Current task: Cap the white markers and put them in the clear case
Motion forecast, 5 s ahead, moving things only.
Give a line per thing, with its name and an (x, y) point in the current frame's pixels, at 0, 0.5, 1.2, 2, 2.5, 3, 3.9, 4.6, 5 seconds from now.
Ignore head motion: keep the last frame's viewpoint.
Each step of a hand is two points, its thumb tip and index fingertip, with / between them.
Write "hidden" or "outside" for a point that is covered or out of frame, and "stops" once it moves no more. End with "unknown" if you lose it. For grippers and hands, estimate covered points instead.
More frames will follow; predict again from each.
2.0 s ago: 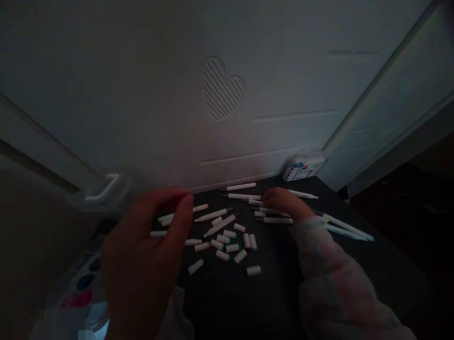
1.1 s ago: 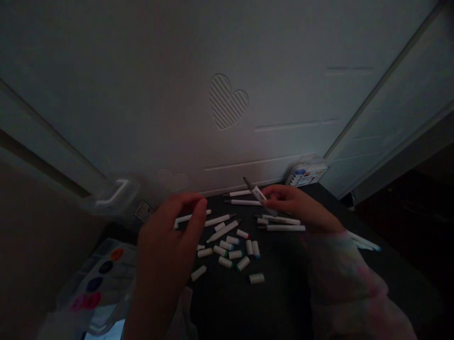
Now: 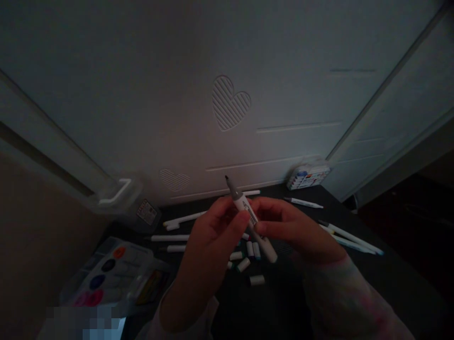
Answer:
white marker with green end: (251, 221) (238, 211) (236, 211) (278, 204) (270, 218) (276, 216) (277, 220) stops
left hand: (249, 214)/(253, 200) (224, 207)/(227, 194) (226, 207)/(222, 192) (236, 220)/(237, 202) (101, 268)/(122, 256) unknown
right hand: (252, 229)/(247, 224) (250, 220)/(227, 220) (243, 231)/(233, 210) (258, 215)/(259, 223) (254, 219)/(260, 227) (263, 218)/(268, 229) (264, 217)/(264, 228) (262, 218)/(262, 229) (260, 219)/(262, 230)

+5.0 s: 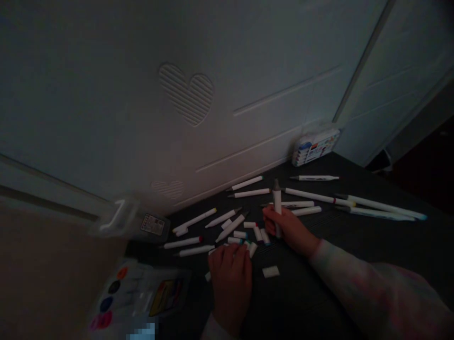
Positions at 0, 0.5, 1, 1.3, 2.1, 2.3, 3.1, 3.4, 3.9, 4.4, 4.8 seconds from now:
white cap with dark green end: (270, 272) (272, 276) (273, 280) (271, 271) (274, 265) (272, 262) (261, 255) (257, 251) (257, 251) (252, 254) (253, 254)
left hand: (245, 256)/(248, 248) (274, 282)/(280, 270) (270, 287)/(272, 268) (270, 279)/(272, 274) (272, 276)/(275, 275) (269, 272)/(271, 267) (254, 245)/(252, 243) (248, 257)/(245, 253) (253, 261)/(250, 252) (253, 261)/(252, 255) (253, 262)/(252, 258)

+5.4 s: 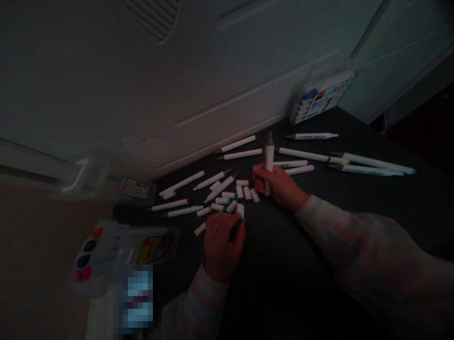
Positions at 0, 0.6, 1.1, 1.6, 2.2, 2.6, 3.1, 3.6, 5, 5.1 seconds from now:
white marker with green end: (269, 163) (269, 163) (269, 163) (264, 169) (278, 172) (278, 172) (271, 173) stops
white cap with dark green end: (240, 212) (242, 218) (243, 221) (245, 222) (245, 221) (245, 220) (247, 219) (248, 217) (237, 222) (237, 222)
left hand: (240, 222)/(241, 218) (242, 223)/(240, 217) (244, 224)/(238, 213) (247, 224)/(242, 220) (244, 223)/(243, 217) (245, 223)/(240, 216) (261, 236)/(264, 227) (253, 227)/(253, 218) (245, 217)/(237, 204) (238, 213)/(233, 204)
right hand: (252, 168)/(256, 178) (252, 169)/(256, 179) (252, 169)/(256, 178) (250, 175)/(256, 183) (271, 157)/(276, 180) (275, 156)/(278, 179) (266, 160)/(263, 180) stops

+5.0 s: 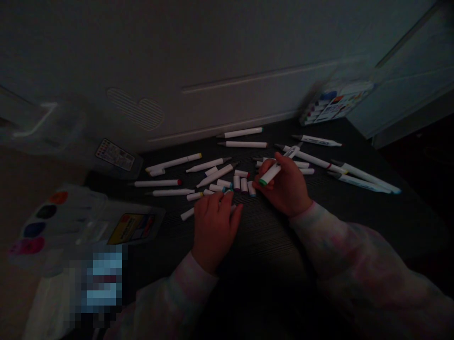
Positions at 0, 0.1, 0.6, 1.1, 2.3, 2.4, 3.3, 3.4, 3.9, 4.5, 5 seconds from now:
left hand: (238, 208)/(232, 194) (231, 203)/(228, 194) (205, 201)/(213, 196) (212, 210)/(220, 205) (211, 206)/(219, 205) (211, 208)/(219, 206) (223, 216)/(226, 207) (224, 216)/(226, 210) (224, 214)/(229, 209) (225, 201)/(232, 197) (217, 200)/(223, 198)

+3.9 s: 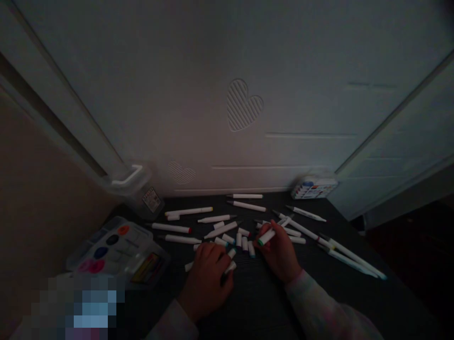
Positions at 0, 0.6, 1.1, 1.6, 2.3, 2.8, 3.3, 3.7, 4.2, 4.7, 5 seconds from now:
left hand: (228, 270)/(232, 266) (231, 256)/(237, 254) (222, 255)/(228, 253) (224, 255)/(228, 252) (224, 255)/(226, 252) (228, 253)/(229, 249) (228, 252)/(228, 247) (227, 255)/(231, 246) (231, 262)/(233, 251) stops

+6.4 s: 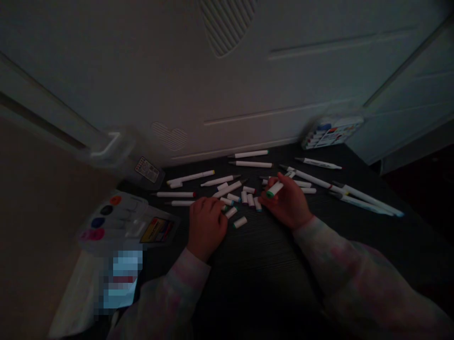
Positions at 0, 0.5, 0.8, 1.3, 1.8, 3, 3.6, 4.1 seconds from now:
white marker with green end: (280, 185) (281, 184) (281, 185) (279, 185) (258, 210) (240, 231) (242, 253) (240, 255)
white cap with green end: (224, 209) (225, 204) (218, 200) (218, 207) (203, 201) (228, 218) (244, 238) (238, 243)
left hand: (219, 213)/(224, 206) (222, 211)/(226, 203) (220, 208)/(217, 192) (219, 215)/(206, 201) (205, 205)/(199, 192) (222, 218)/(225, 212) (237, 250)/(242, 265) (239, 253)/(251, 264)
right hand: (276, 173)/(273, 185) (278, 172)/(275, 184) (277, 173)/(274, 185) (276, 173)/(274, 187) (247, 222)/(254, 229) (229, 239)/(230, 243) (223, 252)/(220, 252) (220, 243)/(219, 235)

